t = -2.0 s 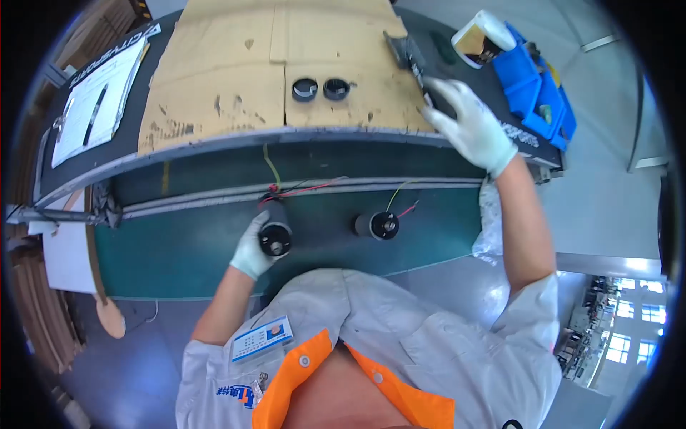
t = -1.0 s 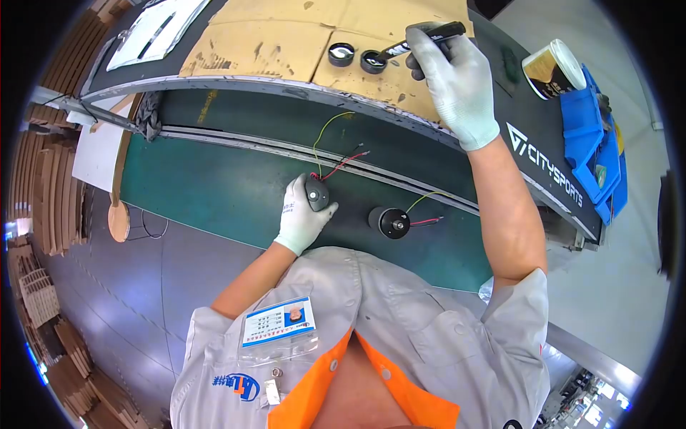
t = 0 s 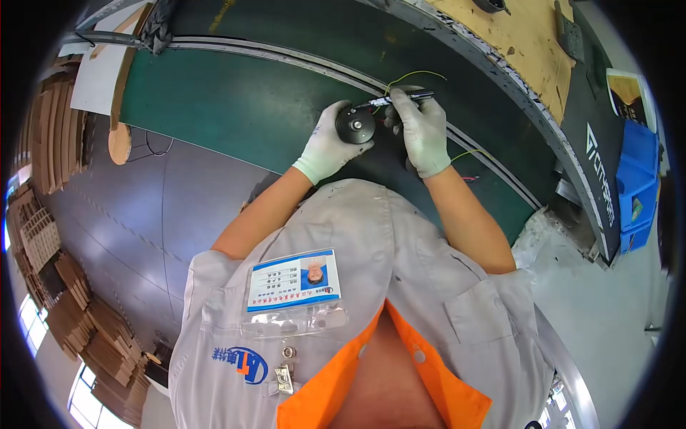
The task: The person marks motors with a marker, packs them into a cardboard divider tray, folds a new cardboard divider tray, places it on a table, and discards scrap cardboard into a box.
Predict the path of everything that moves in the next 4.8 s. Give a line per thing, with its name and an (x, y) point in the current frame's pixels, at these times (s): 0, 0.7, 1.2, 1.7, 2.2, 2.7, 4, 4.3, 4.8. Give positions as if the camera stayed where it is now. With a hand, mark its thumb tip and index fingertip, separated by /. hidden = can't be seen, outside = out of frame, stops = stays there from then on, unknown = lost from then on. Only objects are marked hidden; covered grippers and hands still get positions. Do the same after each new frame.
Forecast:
grey motor with black ends and wires: (356, 124) (356, 122) (333, 115) (333, 115) (333, 115) (333, 115) (333, 115) (329, 121) (334, 181)
grey motor with black ends and wires: (412, 164) (412, 164) (412, 164) (412, 164) (412, 164) (412, 164) (432, 201) (436, 203) (417, 190)
black marker pen: (394, 99) (390, 100) (509, 177) (479, 188) (478, 187) (594, 130) hidden hidden hidden
left hand: (367, 144)/(345, 102) (370, 146)/(344, 104) (354, 173)/(338, 144) (425, 201)/(420, 157) (426, 205)/(419, 159) (426, 206)/(420, 155) (404, 132)/(395, 114) (380, 157)/(355, 136) (325, 195)/(334, 188)
right hand: (395, 89)/(391, 94) (386, 96)/(383, 95) (521, 178)/(514, 174) (486, 189)/(483, 185) (483, 191)/(482, 185) (588, 155)/(609, 140) (447, 201)/(434, 202) (450, 201)/(438, 201) (429, 200)/(420, 205)

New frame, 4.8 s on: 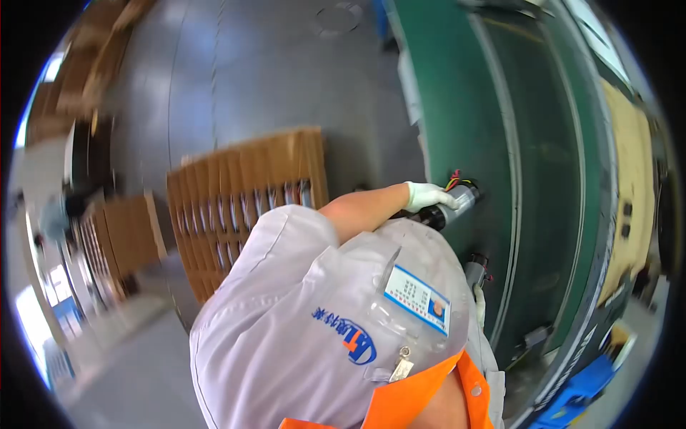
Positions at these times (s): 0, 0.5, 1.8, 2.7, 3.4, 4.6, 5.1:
grey motor with black ends and wires: (448, 206) (365, 231) (248, 329) (234, 310) (197, 275) (206, 260) (205, 260)
grey motor with black ends and wires: (474, 273) (476, 268) (234, 291) (214, 259) stops
left hand: (457, 207)/(453, 210) (351, 240)/(361, 237) (239, 338)/(244, 329) (227, 313)/(233, 310) (202, 295)/(206, 292) (246, 316)/(248, 315) (249, 312)/(250, 311)
right hand: (475, 286)/(461, 283) (475, 285)/(468, 281) (233, 305)/(228, 290) (213, 289)/(209, 282) (199, 265)/(197, 262) (200, 250)/(201, 248) (201, 252)/(199, 247)

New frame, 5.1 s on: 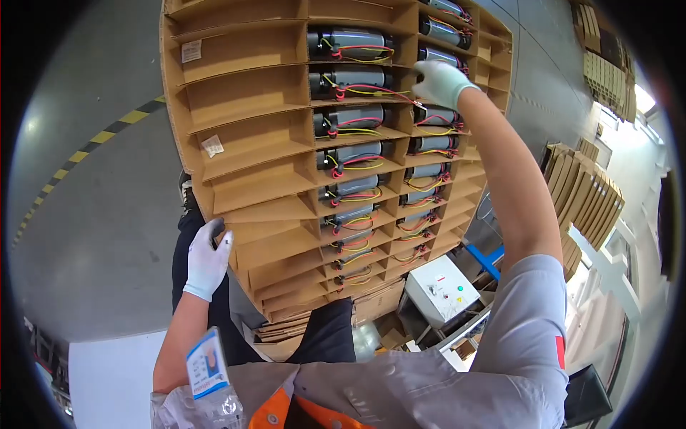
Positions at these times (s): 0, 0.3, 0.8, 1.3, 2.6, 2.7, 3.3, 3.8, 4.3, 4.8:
left hand: (226, 235)/(218, 220) (233, 240)/(223, 227) (234, 239)/(224, 224) (227, 239)/(217, 225) (225, 350)/(206, 329) (233, 378)/(211, 360) unknown
right hand: (415, 88)/(417, 73) (407, 102)/(405, 95) (394, 100)/(397, 102) (379, 95)/(391, 95) outside outside outside unknown

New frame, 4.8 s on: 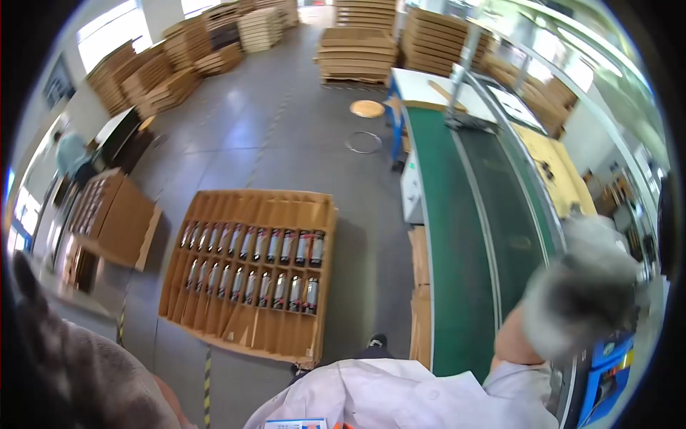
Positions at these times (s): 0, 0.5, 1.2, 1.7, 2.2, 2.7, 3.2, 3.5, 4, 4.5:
black marker pen: hidden (569, 215) (569, 215) (569, 215) (569, 215) (569, 215) (505, 240) (497, 242) stops
grey motor with black ends and wires: hidden (539, 285) (531, 276) (483, 251) (490, 218) (487, 222) stops
right hand: (518, 244)/(521, 229) (499, 297)/(499, 297) (536, 274)/(529, 277) (491, 255)/(480, 259) (530, 211)/(530, 210) (562, 211)/(574, 205) (515, 235)/(511, 235) (506, 239)/(503, 239) (499, 240)/(502, 231) (504, 242)/(504, 235)

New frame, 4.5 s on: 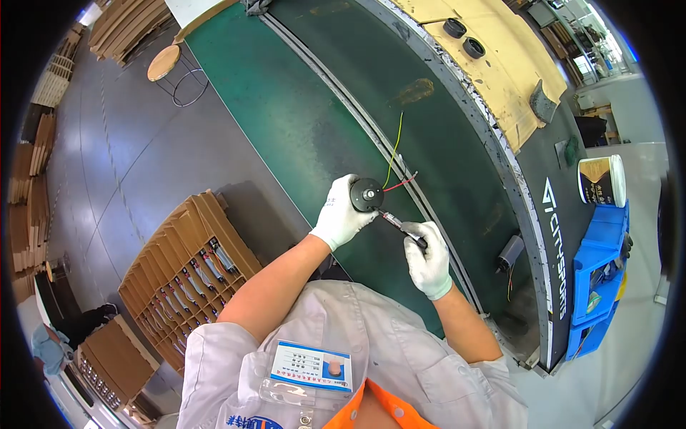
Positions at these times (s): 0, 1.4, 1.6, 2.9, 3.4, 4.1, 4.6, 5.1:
black marker pen: (402, 227) (556, 149) (538, 126) hidden hidden hidden hidden hidden
grey motor with black ends and wires: (367, 194) (366, 196) (366, 195) (324, 278) (241, 361) (241, 373) (276, 334) (279, 325)
left hand: (375, 214)/(356, 179) (377, 214)/(356, 177) (377, 214)/(356, 176) (328, 290)/(316, 273) (241, 362)/(249, 348) (242, 375)/(245, 371) (277, 339)/(281, 339) (283, 333)/(275, 331)
right hand: (411, 241)/(407, 228) (544, 167)/(562, 148) (526, 135)/(544, 118) (328, 279)/(324, 265) (262, 369)/(238, 343) (257, 393)/(252, 382) (250, 343)/(247, 333) (264, 340)/(262, 330)

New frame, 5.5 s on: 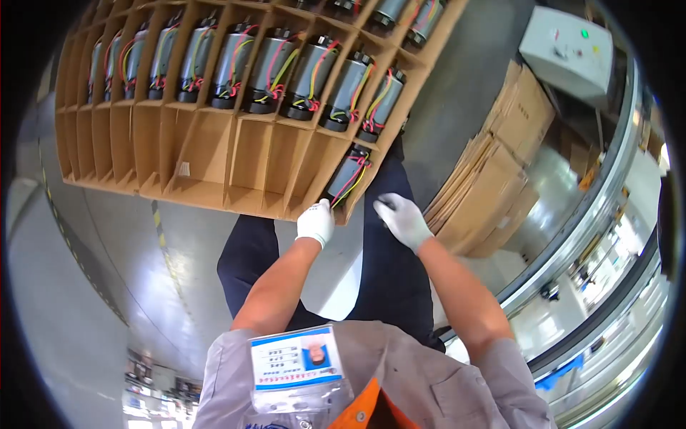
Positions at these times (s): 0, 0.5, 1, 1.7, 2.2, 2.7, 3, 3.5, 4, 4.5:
grey motor with black ends and wires: (602, 342) (602, 342) (602, 342) (602, 342) (602, 342) (602, 342) (602, 342) (579, 287) (606, 313) hidden
left hand: (329, 209)/(325, 210) (348, 178)/(354, 167) (354, 193)/(336, 178) (347, 183)/(334, 161) (355, 186)/(340, 168) (351, 191)/(322, 167) (346, 195)/(319, 164) (559, 227)/(561, 201) (590, 286)/(593, 260) (616, 281)/(624, 272)
right hand: (376, 205)/(383, 198) (360, 200)/(356, 198) (339, 195)/(339, 194) (378, 202)/(379, 200) (352, 148)/(359, 161) (392, 232)/(393, 230) (487, 274)/(487, 262) (571, 284)/(560, 284) (576, 285)/(570, 280) (619, 267)/(620, 253)

